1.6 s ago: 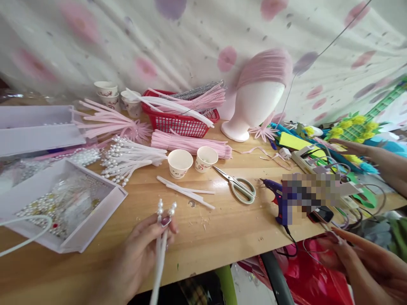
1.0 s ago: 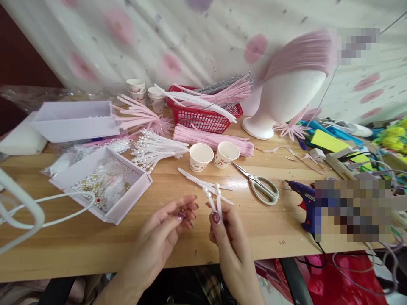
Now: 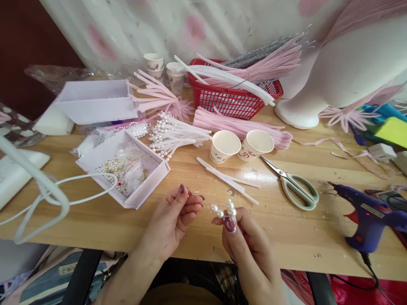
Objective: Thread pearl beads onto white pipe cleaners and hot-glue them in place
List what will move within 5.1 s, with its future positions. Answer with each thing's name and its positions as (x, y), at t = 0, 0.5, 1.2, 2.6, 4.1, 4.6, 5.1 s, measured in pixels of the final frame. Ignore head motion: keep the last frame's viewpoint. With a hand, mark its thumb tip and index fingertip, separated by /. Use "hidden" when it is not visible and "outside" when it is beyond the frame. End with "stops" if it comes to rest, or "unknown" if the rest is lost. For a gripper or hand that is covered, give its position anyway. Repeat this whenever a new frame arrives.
pair of white pipe cleaners with pearl tips: (227, 217) (217, 227) (213, 230) (219, 225) (213, 219) (215, 221) (227, 226)
left hand: (189, 188)/(188, 194) (190, 189)/(191, 208) (196, 198)/(194, 215) (196, 198)/(198, 200) (194, 194)/(201, 207) (201, 200)/(204, 210) (192, 198)/(185, 206)
right hand: (229, 220)/(217, 235) (215, 232)/(211, 249) (211, 237)/(208, 254) (218, 229)/(207, 239) (215, 220)/(202, 233) (215, 221)/(200, 231) (225, 211)/(212, 205)

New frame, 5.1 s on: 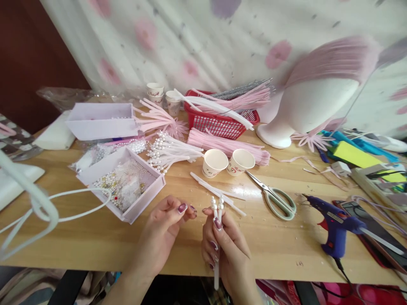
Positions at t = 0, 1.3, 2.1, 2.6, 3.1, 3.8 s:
pair of white pipe cleaners with pearl tips: (217, 233) (228, 238) (187, 141) hidden hidden hidden
pair of short white pipe cleaners: (216, 192) (216, 192) (216, 192) (216, 192) (232, 186) (256, 176)
left hand: (187, 208)/(180, 216) (220, 216)/(223, 208) (163, 215)/(173, 205) (201, 220)/(209, 218) unknown
right hand: (215, 219)/(204, 215) (227, 249)/(208, 255) (180, 147)/(178, 161) unknown

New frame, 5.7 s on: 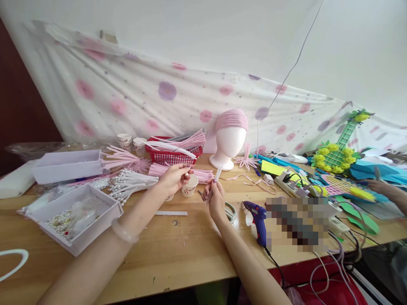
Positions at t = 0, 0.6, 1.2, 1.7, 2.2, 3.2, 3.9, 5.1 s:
pair of short white pipe cleaners: (215, 180) (212, 216) (307, 236) (268, 219) (188, 217) (168, 227) (152, 239) (151, 239)
left hand: (196, 169)/(196, 168) (215, 221)/(215, 233) (170, 199)/(174, 198) (157, 204)/(161, 207) (152, 206)/(151, 211) (153, 201)/(153, 217) (149, 199)/(152, 210) (146, 202)/(149, 217)
right hand: (208, 177)/(206, 173) (205, 211)/(202, 219) (278, 228)/(271, 227) (253, 227)/(242, 214) (183, 211)/(175, 226) (161, 222)/(162, 243) (150, 222)/(146, 262) (148, 227)/(152, 259)

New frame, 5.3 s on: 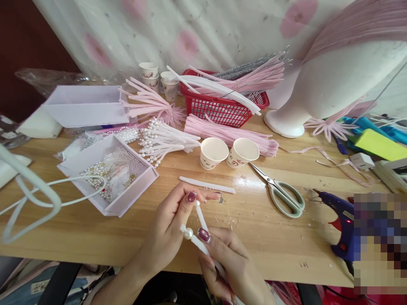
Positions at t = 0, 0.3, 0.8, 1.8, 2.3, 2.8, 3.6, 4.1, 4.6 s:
pair of short white pipe cleaners: (202, 239) (203, 238) (217, 237) (357, 259) outside (336, 269) (306, 253) (290, 259) (283, 264)
left hand: (195, 189)/(199, 206) (197, 192)/(202, 207) (192, 184)/(208, 195) (161, 190)/(148, 180) (261, 164)/(262, 167) (221, 167)/(219, 159) (211, 171)/(210, 163) (211, 170)/(209, 162) (216, 167)/(215, 159)
right hand: (200, 226)/(207, 266) (200, 224)/(208, 264) (212, 217)/(216, 251) (367, 234)/(343, 252) outside (350, 256)/(314, 269) (322, 243)/(291, 255) (309, 245)/(275, 256) (303, 249)/(270, 258)

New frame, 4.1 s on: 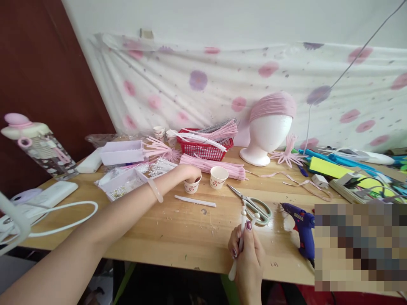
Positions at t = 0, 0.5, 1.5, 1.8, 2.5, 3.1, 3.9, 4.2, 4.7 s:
pair of short white pipe cleaners: (242, 237) (237, 240) (219, 233) (204, 230) (200, 222) (198, 221) (199, 225) (199, 221) (198, 221)
left hand: (198, 190)/(197, 185) (201, 187)/(200, 182) (187, 194)/(186, 190) (182, 205)/(185, 199) (181, 198)/(182, 204) (182, 199)/(185, 212) (182, 203)/(184, 213) (182, 202)/(184, 212) (180, 202)/(183, 205)
right hand: (247, 222)/(237, 241) (241, 221)/(233, 243) (221, 215)/(213, 233) (205, 213)/(201, 236) (196, 213)/(198, 232) (194, 215)/(197, 234) (193, 219)/(197, 239) (194, 217)/(196, 235) (195, 212)/(192, 229)

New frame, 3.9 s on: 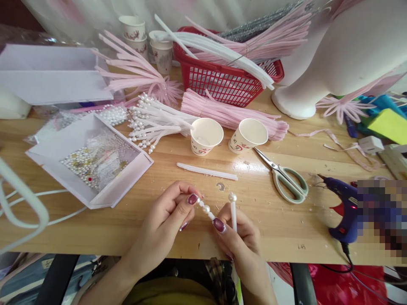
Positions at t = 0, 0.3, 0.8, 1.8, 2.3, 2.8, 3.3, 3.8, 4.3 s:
pair of short white pipe cleaners: (226, 228) (228, 226) (224, 221) (199, 238) (198, 233) (199, 237) (200, 236) (202, 232) (200, 226)
left hand: (195, 191)/(197, 200) (196, 192)/(198, 202) (191, 187)/(195, 189) (188, 181)/(193, 191) (192, 186)/(196, 196) (198, 191)/(199, 205) (200, 193)/(205, 208) (202, 193)/(208, 209) (204, 197)/(208, 207)
right hand: (216, 218)/(220, 238) (219, 217)/(218, 234) (221, 210)/(212, 225) (199, 223)/(191, 259) (196, 215)/(193, 248) (196, 219)/(194, 256) (197, 219)/(198, 254) (201, 216)/(197, 248) (203, 219)/(194, 245)

